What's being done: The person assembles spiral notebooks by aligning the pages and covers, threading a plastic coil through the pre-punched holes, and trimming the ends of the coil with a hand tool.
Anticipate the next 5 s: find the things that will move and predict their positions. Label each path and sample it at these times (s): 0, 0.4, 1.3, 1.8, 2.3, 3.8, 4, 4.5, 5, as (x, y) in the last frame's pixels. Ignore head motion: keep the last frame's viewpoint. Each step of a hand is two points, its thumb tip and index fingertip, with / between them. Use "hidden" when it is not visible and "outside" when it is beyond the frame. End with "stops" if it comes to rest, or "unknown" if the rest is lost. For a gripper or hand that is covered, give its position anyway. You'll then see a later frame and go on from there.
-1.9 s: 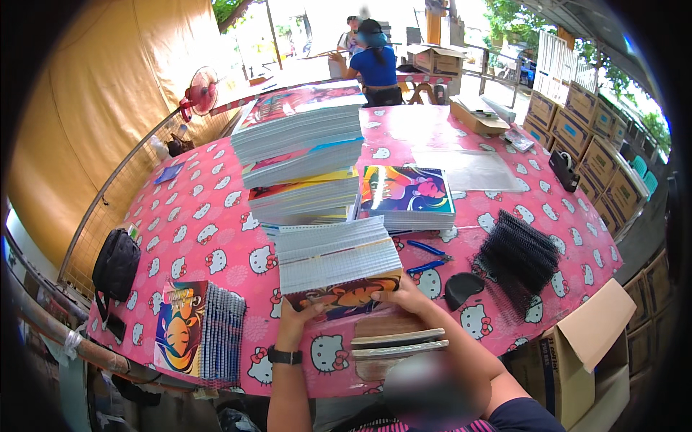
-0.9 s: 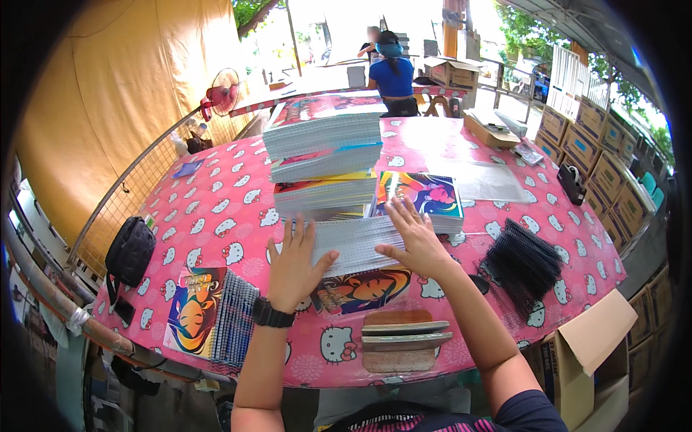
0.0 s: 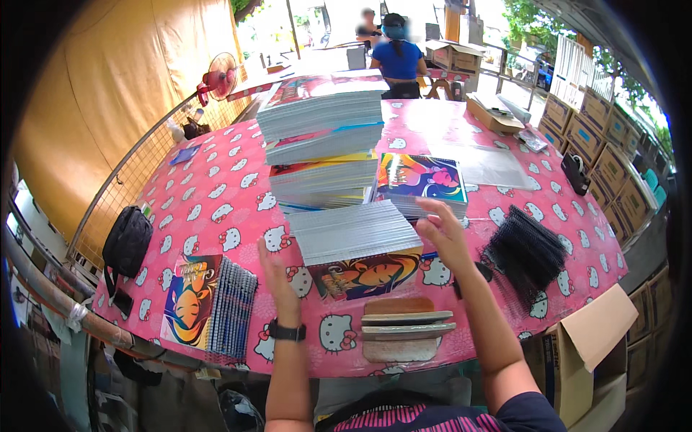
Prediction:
Glam Girl notebook: hidden (368, 269) (456, 316) (399, 312) (361, 316) (377, 331) (374, 334) (373, 331) (367, 334)
black spiral coil: hidden hidden hidden hidden hidden (467, 325) (463, 331) (477, 331) (483, 345)
black rubber pad: (479, 275) (479, 275) (479, 275) (479, 275) (479, 275) (479, 275) (479, 275) (479, 275) (437, 284)
left hand: (286, 256)/(272, 237) (337, 261)/(338, 246) (429, 323)/(447, 307) (366, 315)/(356, 284) (305, 310)/(312, 299) (437, 331)/(425, 325) (438, 333)/(426, 327) (439, 338)/(436, 327) (450, 340)/(443, 329)
right hand: (415, 230)/(412, 212) (402, 252)/(400, 241) (458, 322)/(457, 317) (443, 331)/(457, 289) (459, 301)/(468, 274) (449, 333)/(445, 322) (448, 338)/(443, 328) (452, 337)/(446, 319) (443, 284)/(442, 261)

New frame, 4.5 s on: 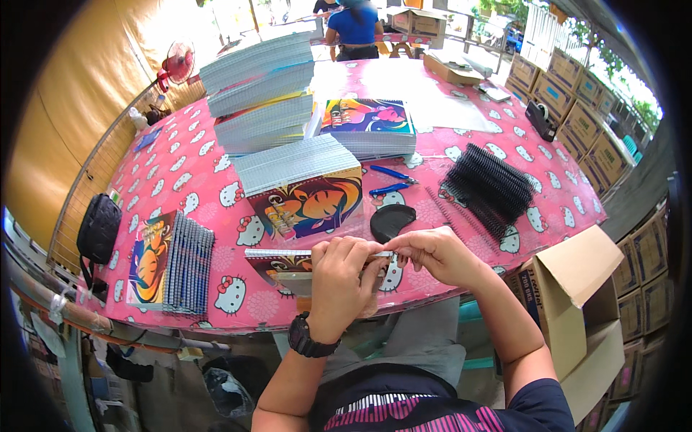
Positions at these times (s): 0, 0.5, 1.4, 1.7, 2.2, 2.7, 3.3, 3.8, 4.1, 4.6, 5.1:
Glam Girl notebook: (311, 262) (310, 267) (310, 266) (311, 270) (320, 268) (332, 274) (335, 272) (340, 271) (341, 271) (344, 272) (357, 268)
black spiral coil: (427, 255) (437, 269) (442, 273) (439, 283) (427, 273) (415, 270) (390, 269) (371, 268) (366, 264) (348, 269) (352, 255)
black rubber pad: (391, 220) (388, 223) (411, 244) (399, 246) (389, 244) (376, 241) (366, 256) (333, 243) (331, 234) (317, 241) (365, 244)
left hand: (386, 266)/(379, 252) (397, 265)/(388, 254) (395, 268)/(382, 256) (386, 273)/(376, 262) (365, 279)/(351, 251) (351, 283)/(315, 235) (297, 269)/(268, 246) (294, 267)/(273, 246) (294, 268)/(274, 247) (295, 270)/(275, 248) (319, 263)/(310, 244)
right hand: (400, 264)/(390, 244) (394, 221)/(390, 199) (407, 281)/(402, 247) (408, 259)/(394, 243) (410, 256)/(388, 253) (392, 246)/(383, 243) (398, 243)/(372, 247) (360, 242)/(348, 245) (339, 239)/(339, 236) (319, 239)/(311, 237) (376, 251)/(366, 226)

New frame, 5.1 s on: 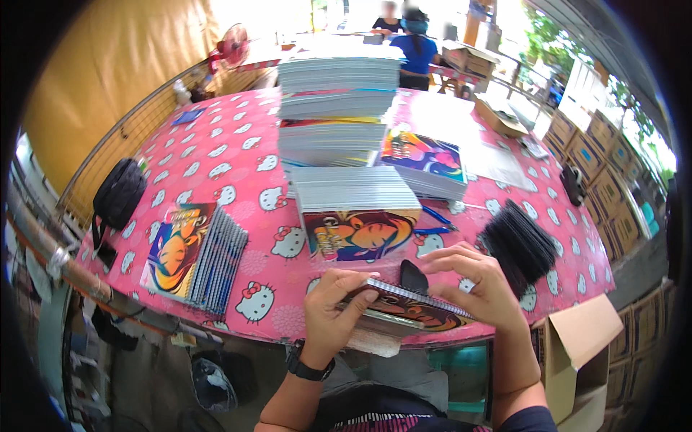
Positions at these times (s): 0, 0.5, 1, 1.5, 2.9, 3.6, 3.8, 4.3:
Glam Girl notebook: (404, 305) (393, 309) (257, 250) (183, 242) stops
Glam Girl notebook: hidden hidden hidden (358, 235) (374, 236) (372, 236) (372, 236) (368, 243)
black spiral coil: (409, 293) (385, 304) (240, 222) (213, 248) hidden hidden hidden hidden
left hand: (374, 294)/(369, 274) (395, 308)/(390, 291) (183, 268)/(173, 250) (149, 269)/(142, 261) (327, 228)/(330, 205) (326, 233)/(329, 207) (329, 235)/(330, 207) (324, 237)/(288, 203)
right hand: (431, 294)/(427, 268) (397, 314)/(397, 295) (432, 225)/(444, 184) (382, 213)/(379, 200) (414, 241)/(424, 214) (412, 243)/(422, 218) (414, 245)/(419, 216) (414, 248)/(413, 239)

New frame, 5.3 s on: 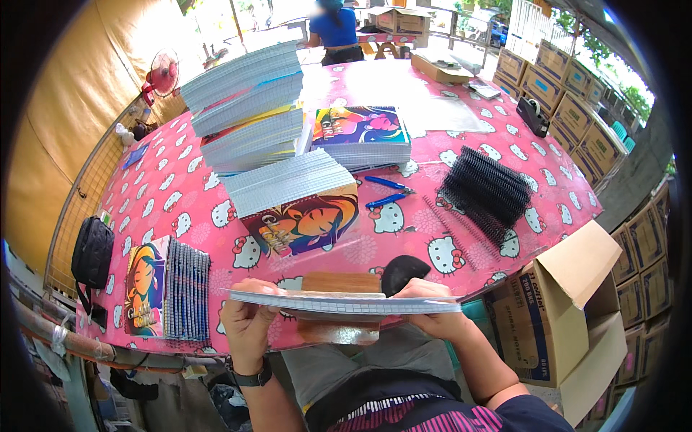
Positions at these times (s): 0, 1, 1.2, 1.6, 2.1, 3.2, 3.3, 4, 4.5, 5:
Glam Girl notebook: (344, 305) (311, 300) (308, 297) (308, 299) (306, 299) (300, 296) (298, 297) (310, 294) stops
black spiral coil: (449, 232) (428, 233) (426, 279) (420, 284) (425, 303) (424, 292) (422, 291) (412, 287) (414, 293) (396, 288)
black rubber pad: (403, 272) (403, 272) (403, 272) (403, 272) (394, 278) (398, 256) (394, 264) (388, 258) (378, 270) (359, 260)
left hand: (277, 304)/(265, 290) (290, 302)/(250, 275) (373, 304)/(368, 282) (372, 302)/(370, 288) (384, 310)/(382, 293) (384, 297)/(377, 284) (377, 298)/(368, 281) (366, 301)/(353, 275) (366, 301)/(346, 270) (349, 301)/(323, 276)
right hand: (398, 316)/(394, 302) (425, 239)/(415, 224) (410, 287)/(395, 272) (408, 294)/(395, 281) (407, 271)/(390, 248) (410, 265)/(389, 255) (428, 260)/(390, 270) (418, 265)/(385, 261) (408, 272)/(378, 274) (382, 272)/(367, 267)

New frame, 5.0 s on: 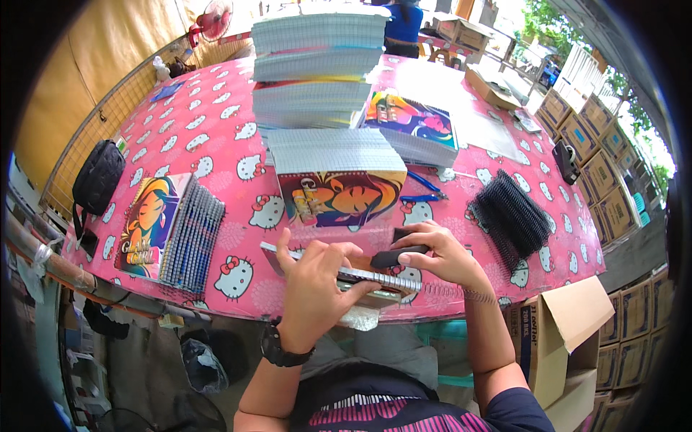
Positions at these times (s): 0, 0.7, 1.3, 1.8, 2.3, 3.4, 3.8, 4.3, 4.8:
Glam Girl notebook: (342, 274) (345, 275) (363, 276) (360, 273) (359, 275) (374, 280) (275, 174) (160, 222) (148, 221)
Glam Girl notebook: hidden hidden hidden hidden hidden hidden hidden (331, 201) (324, 228)
black spiral coil: (430, 288) (410, 277) (393, 281) (377, 270) (372, 268) (369, 269) (266, 88) (185, 228) hidden
black rubber pad: (398, 252) (374, 246) (383, 257) (336, 239) (346, 246) (395, 256) (410, 258) stops
left hand: (374, 290)/(357, 258) (321, 278)/(269, 236) (321, 266)/(286, 233) (321, 267)/(287, 234) (318, 269)/(288, 238) (375, 273)/(358, 236) (188, 237)/(175, 218) (134, 230)/(126, 221) (276, 240)/(253, 218)
right hand: (420, 269)/(399, 261) (383, 264)/(376, 254) (422, 251)/(379, 257) (361, 244)/(348, 241) (353, 254)/(348, 241) (383, 277)/(385, 250) (439, 187)/(453, 109) (347, 181)/(344, 167) (405, 227)/(450, 185)

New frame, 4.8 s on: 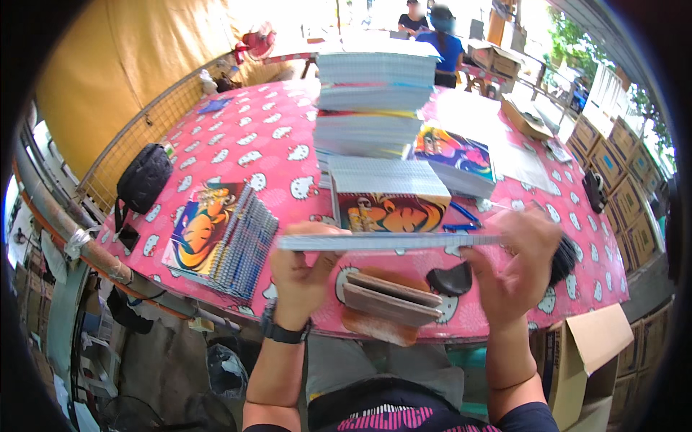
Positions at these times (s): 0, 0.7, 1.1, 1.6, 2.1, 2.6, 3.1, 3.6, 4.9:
Glam Girl notebook: (391, 242) (362, 283) (382, 287) (381, 285) (387, 281) (384, 284) (385, 286) (382, 283) (383, 289)
black spiral coil: hidden hidden (519, 271) (479, 291) (478, 292) (473, 300) (481, 305) (487, 298) (485, 318)
left hand: (342, 251)/(324, 229) (328, 277)/(324, 257) (327, 248)/(323, 236) (451, 302)/(443, 287) (453, 304)/(447, 284) (436, 300)/(445, 290) (445, 302)/(444, 292) (442, 299)/(439, 289) (430, 307)/(422, 291)
right hand: (459, 245)/(497, 210) (484, 283)/(486, 278) (512, 260)/(517, 254) (471, 293)/(464, 280) (474, 291)/(462, 284) (462, 306)/(454, 292) (469, 275)/(465, 246) (497, 267)/(503, 254) (490, 284)/(448, 288)

